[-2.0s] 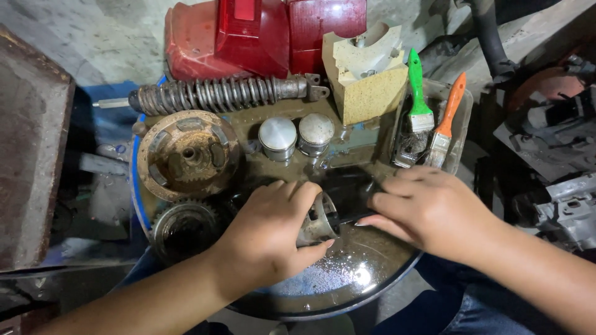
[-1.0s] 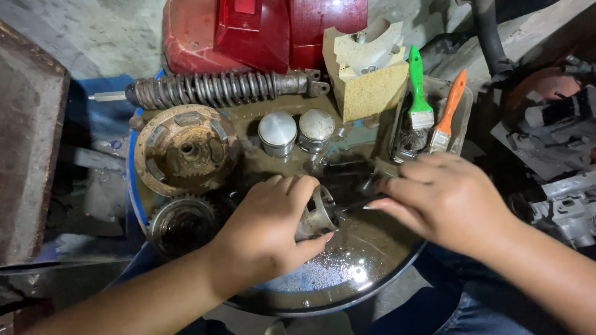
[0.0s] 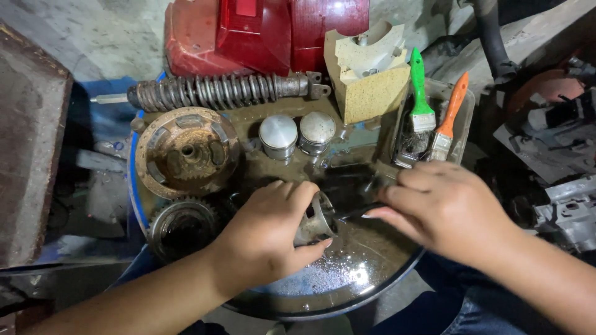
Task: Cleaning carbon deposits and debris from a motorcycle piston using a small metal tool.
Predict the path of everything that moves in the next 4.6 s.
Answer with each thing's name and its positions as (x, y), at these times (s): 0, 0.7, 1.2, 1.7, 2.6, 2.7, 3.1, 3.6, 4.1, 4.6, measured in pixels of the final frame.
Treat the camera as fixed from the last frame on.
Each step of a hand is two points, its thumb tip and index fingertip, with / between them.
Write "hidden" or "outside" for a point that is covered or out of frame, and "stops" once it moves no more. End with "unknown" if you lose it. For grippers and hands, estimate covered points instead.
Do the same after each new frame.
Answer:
small black cleaning brush: (365, 210) (362, 210) (365, 204) (366, 204) (367, 196) (359, 203) (356, 202) (348, 209) (352, 214) (358, 207)
left hand: (330, 245)/(309, 215) (331, 244)/(312, 214) (328, 243)/(315, 204) (331, 240)/(315, 201) (324, 235)/(308, 200) (324, 237)/(309, 199) (323, 237)/(308, 200) (322, 238)/(305, 202) (323, 242)/(310, 203) (323, 240)/(309, 205)
right hand: (369, 218)/(386, 202) (366, 218)/(377, 200) (370, 215)/(381, 198) (373, 212)/(384, 195) (374, 203)/(385, 190) (363, 214)/(370, 197) (358, 214)/(365, 196) (348, 218)/(356, 201) (352, 222)/(362, 206) (358, 217)/(369, 201)

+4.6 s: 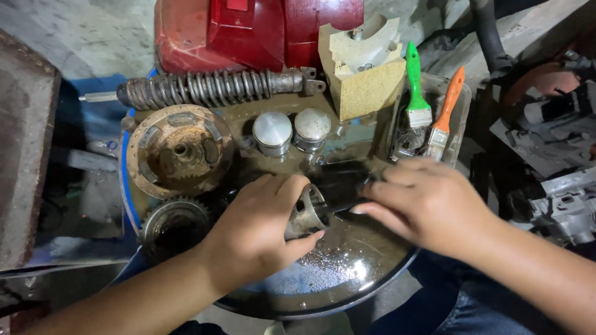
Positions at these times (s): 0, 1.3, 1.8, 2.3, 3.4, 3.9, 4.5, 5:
small black cleaning brush: (355, 205) (357, 200) (363, 198) (359, 189) (343, 202) (349, 206) (354, 198) (351, 205)
left hand: (320, 238)/(306, 203) (323, 241)/(306, 207) (325, 239)/(309, 199) (316, 230)/(300, 188) (318, 227)/(299, 196) (319, 240)/(304, 202) (317, 234)/(301, 194) (322, 236)/(307, 202)
right hand: (355, 215)/(366, 198) (358, 211)/(362, 190) (369, 211)/(377, 190) (366, 198)/(374, 178) (344, 213)/(354, 194) (354, 217)/(361, 201) (356, 210)/(367, 191) (352, 214)/(367, 198)

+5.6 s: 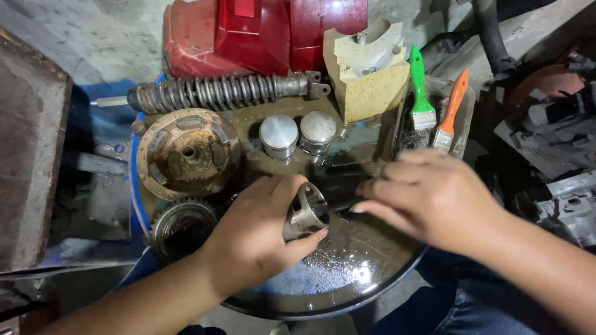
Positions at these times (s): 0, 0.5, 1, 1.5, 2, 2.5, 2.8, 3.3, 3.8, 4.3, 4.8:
small black cleaning brush: (355, 203) (362, 196) (360, 195) (356, 196) (353, 205) (345, 212) (362, 195) (354, 204) (346, 213) (349, 212) (356, 209)
left hand: (322, 236)/(306, 201) (322, 235)/(309, 194) (319, 231)/(305, 188) (318, 228)/(304, 192) (320, 232)/(305, 198) (321, 235)/(305, 198) (319, 231)/(305, 183) (322, 234)/(306, 201) stops
right hand: (359, 214)/(370, 199) (365, 205)/(373, 186) (362, 206)/(367, 186) (358, 209)/(368, 193) (355, 217)/(362, 200) (345, 222)/(353, 204) (366, 209)/(372, 192) (356, 217)/(361, 202) (347, 221)/(354, 203) (351, 223)/(360, 207) (358, 221)/(363, 202)

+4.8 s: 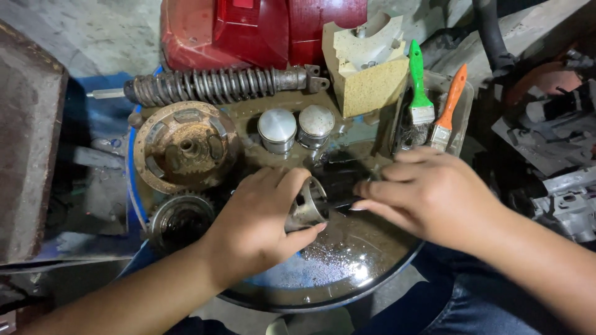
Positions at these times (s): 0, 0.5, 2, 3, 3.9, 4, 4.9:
dirty metal piston with skirt ports: (303, 204) (304, 203) (320, 235) (316, 232) (336, 239) (335, 238) (337, 227)
small black cleaning brush: (356, 201) (373, 195) (391, 227) (373, 233) (376, 241) (384, 236) (395, 222)
left hand: (321, 231)/(306, 194) (322, 228)/(307, 190) (342, 263)/(321, 210) (337, 261)/(314, 199) (354, 269)/(335, 204) (349, 269)/(335, 205) (354, 252)/(332, 191)
right hand: (358, 213)/(362, 195) (379, 205)/(381, 192) (396, 238)/(412, 220) (372, 238)/(407, 219) (374, 248)/(399, 226) (385, 242)/(419, 221) (392, 225)/(433, 207)

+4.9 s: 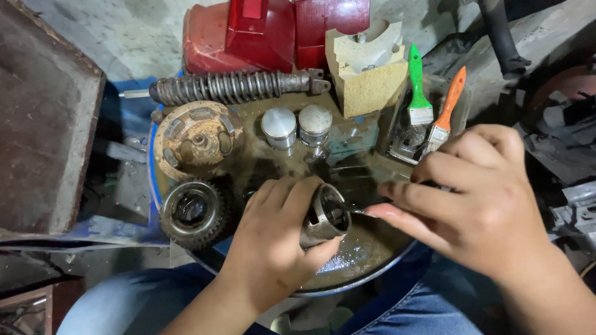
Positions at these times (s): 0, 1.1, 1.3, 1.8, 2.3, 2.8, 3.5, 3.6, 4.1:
dirty metal piston with skirt ports: (322, 215) (303, 205) (297, 201) (304, 211) (307, 215) stops
small black cleaning brush: (371, 209) (332, 199) (330, 191) (328, 203) (333, 204) (347, 203) (343, 209) (351, 204) (353, 199)
left hand: (338, 239)/(319, 182) (317, 217)/(301, 180) (311, 214)/(293, 176) (315, 235)/(304, 186) (319, 235)/(306, 191) (312, 236)/(301, 189) stops
right hand: (368, 212)/(406, 197) (325, 205)/(350, 190) (325, 202)/(352, 182) (324, 210)/(336, 192) (333, 213)/(347, 196) (345, 207)/(358, 188) (342, 216)/(356, 197) (351, 211)/(370, 195) (353, 203)/(370, 192)

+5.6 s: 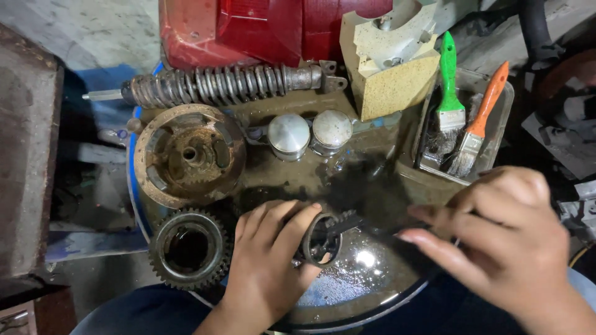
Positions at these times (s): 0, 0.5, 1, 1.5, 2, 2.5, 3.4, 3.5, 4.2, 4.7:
dirty metal piston with skirt ports: (318, 238) (313, 242) (318, 237) (320, 244) (318, 245) (319, 247) (324, 257) (323, 256) (321, 246) (322, 246)
small black cleaning brush: (402, 229) (418, 203) (415, 197) (394, 219) (364, 231) (367, 227) (352, 241) (353, 242) (358, 230) (363, 229)
left hand: (318, 250)/(315, 209) (320, 246)/(313, 208) (316, 252)/(319, 203) (322, 267)/(325, 203) (319, 267)/(328, 204) (323, 271)/(328, 204) (329, 277)/(336, 213) (325, 279)/(334, 211) (338, 259)/(316, 211) (340, 265)/(314, 213)
right hand: (406, 238)/(441, 231) (431, 209)/(441, 187) (426, 204)/(432, 182) (408, 217)/(424, 214) (375, 232)/(374, 222) (373, 216)/(385, 234) (355, 233)/(364, 240) (353, 235)/(364, 243) (362, 217)/(369, 239) (368, 215)/(370, 237)

